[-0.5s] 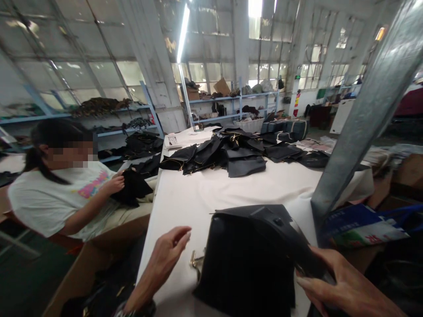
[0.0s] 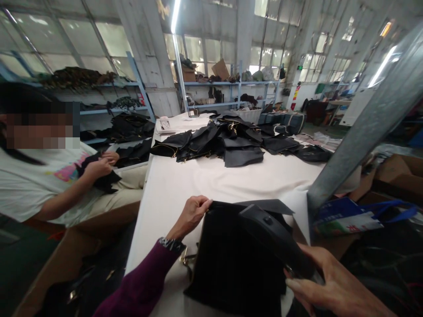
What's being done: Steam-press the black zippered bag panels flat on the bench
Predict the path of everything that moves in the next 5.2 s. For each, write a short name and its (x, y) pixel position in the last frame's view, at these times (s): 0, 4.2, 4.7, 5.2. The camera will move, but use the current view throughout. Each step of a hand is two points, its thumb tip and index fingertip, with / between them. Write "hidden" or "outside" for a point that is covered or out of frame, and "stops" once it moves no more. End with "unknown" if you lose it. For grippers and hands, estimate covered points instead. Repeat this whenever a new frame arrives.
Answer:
black handheld steamer: (278, 242) (267, 237) (251, 247) (247, 227)
black zippered bag panel: (238, 255) (220, 207) stops
left hand: (214, 203)/(209, 214) (221, 245)/(227, 254) (219, 252)/(228, 254) (190, 202)/(191, 201)
right hand: (285, 280)/(284, 272) (273, 281)/(283, 283) (266, 298)/(259, 275) (255, 260)/(250, 247)

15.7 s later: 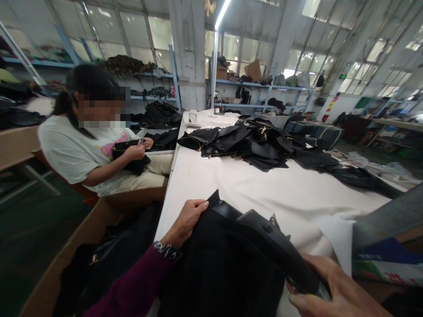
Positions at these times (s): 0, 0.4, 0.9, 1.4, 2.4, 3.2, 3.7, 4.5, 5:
black handheld steamer: (274, 247) (262, 245) (274, 257) (291, 269) (341, 259) (320, 275) (299, 284) (263, 299) (250, 287)
black zippered bag panel: (221, 264) (228, 271) (237, 290) (240, 302) (227, 283) (235, 268) (237, 259) (276, 307) (277, 314)
left hand: (212, 202)/(210, 211) (228, 217)/(229, 223) (229, 227)/(230, 236) (235, 241)/(237, 242) (220, 212)/(229, 216) (182, 214)/(184, 209) (226, 203)/(227, 210) (220, 234)/(208, 241) (214, 239)/(205, 251)
right hand: (292, 296)/(287, 290) (273, 294)/(268, 276) outside/(289, 306) outside outside outside unknown

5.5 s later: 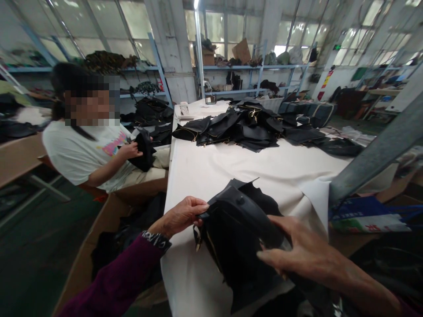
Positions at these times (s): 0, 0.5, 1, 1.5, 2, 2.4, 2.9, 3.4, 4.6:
black handheld steamer: (251, 217) (259, 205) (253, 216) (315, 221) (303, 235) (295, 252) (271, 255) (281, 257) (308, 198)
black zippered bag panel: (241, 247) (244, 247) (256, 242) (263, 238) (259, 249) (259, 251) (253, 246) (248, 250) (254, 246)
left hand: (212, 206)/(207, 216) (212, 209)/(207, 218) (216, 210)/(211, 220) (225, 237)/(229, 234) (228, 253)/(229, 262) (237, 252)/(239, 244) (233, 249)/(238, 239) (231, 246)/(235, 235) (225, 247)/(223, 243)
right hand: (258, 250)/(256, 231) (259, 236)/(262, 234) (261, 249)/(259, 239) (318, 250)/(326, 258) (312, 273)/(321, 278) (313, 304)/(312, 300) (294, 302)/(282, 265) (303, 305)/(292, 275) (311, 216)/(316, 224)

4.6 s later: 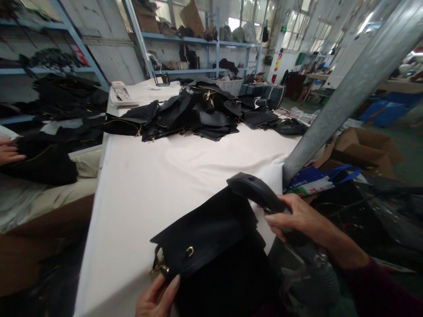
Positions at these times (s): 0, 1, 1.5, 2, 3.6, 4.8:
black handheld steamer: (261, 194) hidden hidden (288, 226) hidden (199, 190)
black zippered bag panel: (215, 255) (125, 260) (127, 137) (198, 188) (192, 186) (192, 175)
left hand: (178, 272)/(179, 263) (106, 234)/(128, 209) (107, 78)/(117, 74) (196, 226)/(208, 216) (183, 204)/(181, 205) (171, 183)/(168, 192)

